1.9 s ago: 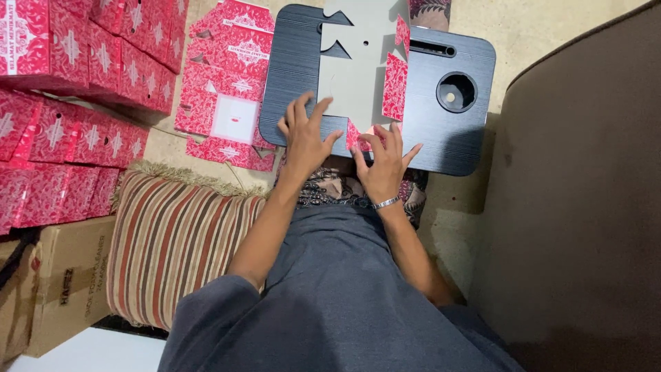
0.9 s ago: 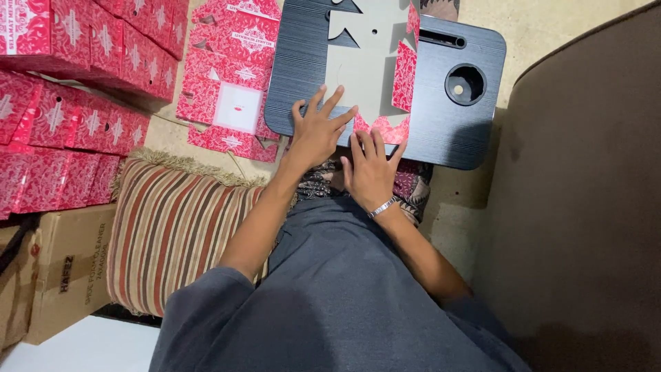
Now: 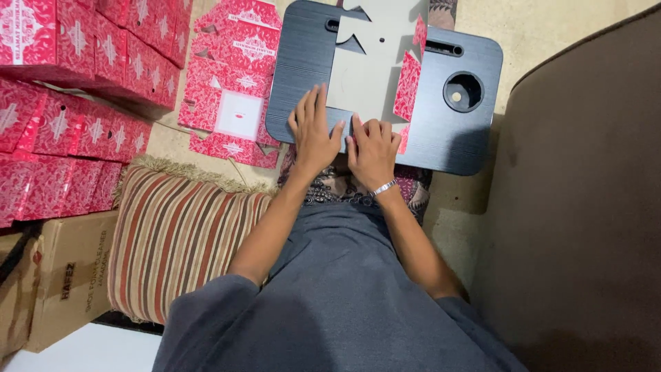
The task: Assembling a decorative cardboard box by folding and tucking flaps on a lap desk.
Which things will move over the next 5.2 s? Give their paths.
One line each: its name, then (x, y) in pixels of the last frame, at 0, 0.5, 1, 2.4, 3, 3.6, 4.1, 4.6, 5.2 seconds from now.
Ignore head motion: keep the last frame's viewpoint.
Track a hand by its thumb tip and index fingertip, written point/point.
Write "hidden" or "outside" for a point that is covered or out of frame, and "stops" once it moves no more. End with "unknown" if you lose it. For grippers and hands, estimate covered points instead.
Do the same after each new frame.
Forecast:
pink patterned cardboard box: (378, 62) (377, 62) (377, 65) (380, 65) (382, 65) (383, 62) (379, 60) (379, 87) (376, 101)
left hand: (342, 122)/(325, 86) (367, 125)/(368, 90) (389, 140)/(381, 113) (358, 178)/(365, 150) (366, 182)/(370, 142) (340, 104)/(315, 64) (346, 30)/(317, 4) (339, 56)/(330, 34) (366, 123)/(366, 110)
right hand: (349, 136)/(354, 118) (356, 152)/(358, 143) (362, 145)/(371, 126) (356, 117)/(353, 101) (353, 89)/(351, 81) (344, 101)/(352, 86) (355, 100)/(357, 73) (350, 142)/(357, 111) (348, 168)/(358, 165)

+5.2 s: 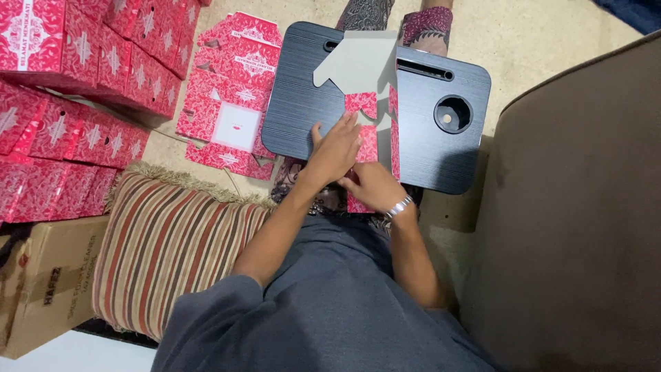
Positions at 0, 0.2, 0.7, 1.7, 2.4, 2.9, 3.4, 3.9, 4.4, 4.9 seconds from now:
pink patterned cardboard box: (371, 119) (369, 121) (368, 120) (366, 120) (366, 147) stops
left hand: (361, 139)/(362, 127) (359, 156)/(359, 128) (348, 161)/(354, 141) (347, 169)/(344, 164) (336, 104)/(320, 79) (363, 124)/(363, 109) (363, 152)/(363, 122) (363, 162)/(366, 133) (350, 170)/(357, 137) (363, 162)/(357, 143)
right hand: (342, 182)/(352, 179) (363, 168)/(363, 167) (347, 130)/(340, 123) (342, 116)/(340, 104) (337, 152)/(340, 129) (345, 158)/(353, 153) (370, 139)/(362, 130) (345, 128)/(345, 117) (344, 143)/(340, 116) (340, 130)/(340, 104)

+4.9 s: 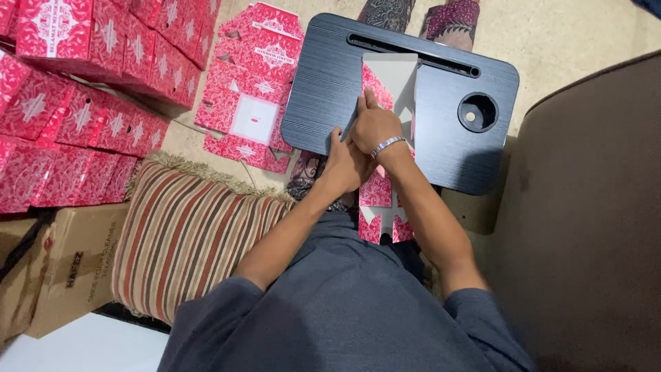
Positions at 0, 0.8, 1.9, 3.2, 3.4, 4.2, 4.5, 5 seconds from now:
pink patterned cardboard box: (387, 145) (373, 134) (358, 123) (372, 132) (363, 146) (359, 151) (353, 154) (353, 158)
left hand: (383, 159)/(377, 140) (360, 142)/(383, 104) (353, 163)/(352, 154) (377, 158)/(380, 138) (392, 163)/(399, 151) (390, 163)/(390, 138) (390, 169)/(394, 138) (392, 166)/(399, 152)
right hand: (360, 126)/(361, 99) (370, 86)/(363, 59) (420, 162)/(416, 137) (435, 168)/(441, 170) (442, 164)/(444, 168) (424, 166)/(429, 165) (413, 169)/(418, 162) (427, 176)/(417, 150)

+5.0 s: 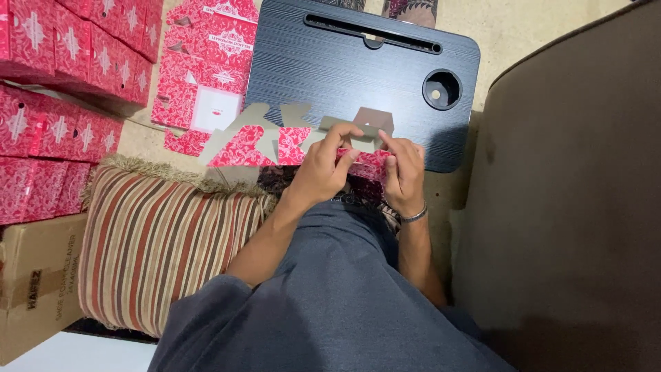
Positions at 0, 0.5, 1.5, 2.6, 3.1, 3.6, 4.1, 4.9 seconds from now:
pink patterned cardboard box: (315, 145) (329, 131) (334, 110) (352, 99) (333, 91) (331, 87) (357, 87) (356, 95)
left hand: (356, 150)/(361, 135) (314, 137)/(305, 114) (352, 154)/(357, 130) (325, 109)/(321, 105) (328, 117)/(323, 116) (335, 122)/(329, 126) (339, 123)/(340, 127) (345, 130)/(343, 132)
right hand: (390, 157)/(378, 131) (411, 138)/(405, 124) (382, 158)/(384, 144) (376, 145)/(374, 131) (346, 150)/(342, 136) (351, 136)/(345, 122) (358, 128)/(365, 108) (365, 128)/(368, 128)

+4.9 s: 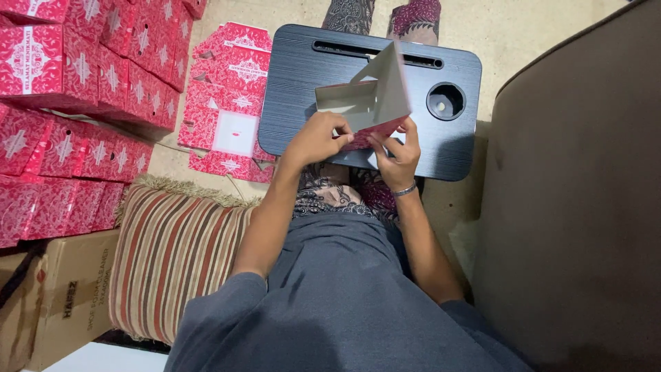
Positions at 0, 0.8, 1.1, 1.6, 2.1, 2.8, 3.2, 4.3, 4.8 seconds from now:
pink patterned cardboard box: (362, 106) (351, 105) (354, 106) (351, 112) (350, 108) (345, 107) (351, 106) (382, 165) (364, 192)
left hand: (352, 139)/(351, 141) (348, 151)/(338, 141) (344, 140)/(329, 150) (343, 143)/(333, 150) (341, 142)/(337, 150) (360, 139)/(351, 128) (362, 145)/(350, 127) (362, 126)/(377, 109) (364, 179)/(369, 166)
right hand: (371, 136)/(374, 137) (358, 135)/(368, 129) (370, 129)/(376, 130) (365, 132)/(372, 132) (364, 132)/(371, 134) (367, 135)/(366, 134) (371, 137)/(368, 135) (427, 146)/(436, 127) (388, 168)/(374, 168)

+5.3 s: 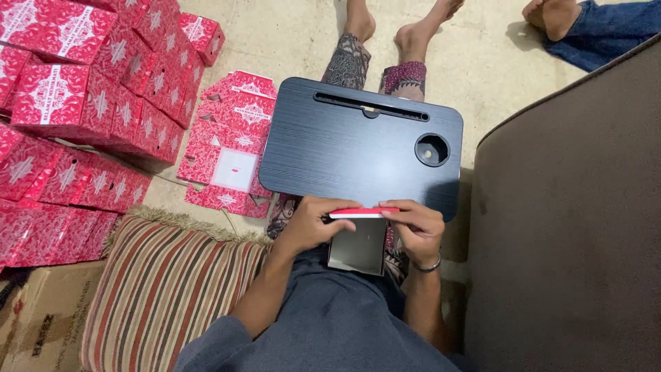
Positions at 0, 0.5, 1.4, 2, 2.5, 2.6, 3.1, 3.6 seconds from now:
pink patterned cardboard box: (358, 238) (359, 242) (353, 227) (361, 186) (363, 185) (362, 187) (364, 187) (363, 178)
left hand: (358, 226)/(360, 208) (361, 229)/(368, 230) (347, 199)/(369, 195) (326, 177)/(323, 153) (334, 174)/(329, 173) (334, 176)/(328, 175) stops
right hand: (389, 214)/(381, 216) (366, 233)/(370, 231) (395, 216)/(386, 203) (399, 194)/(408, 173) (388, 193)/(401, 174) stops

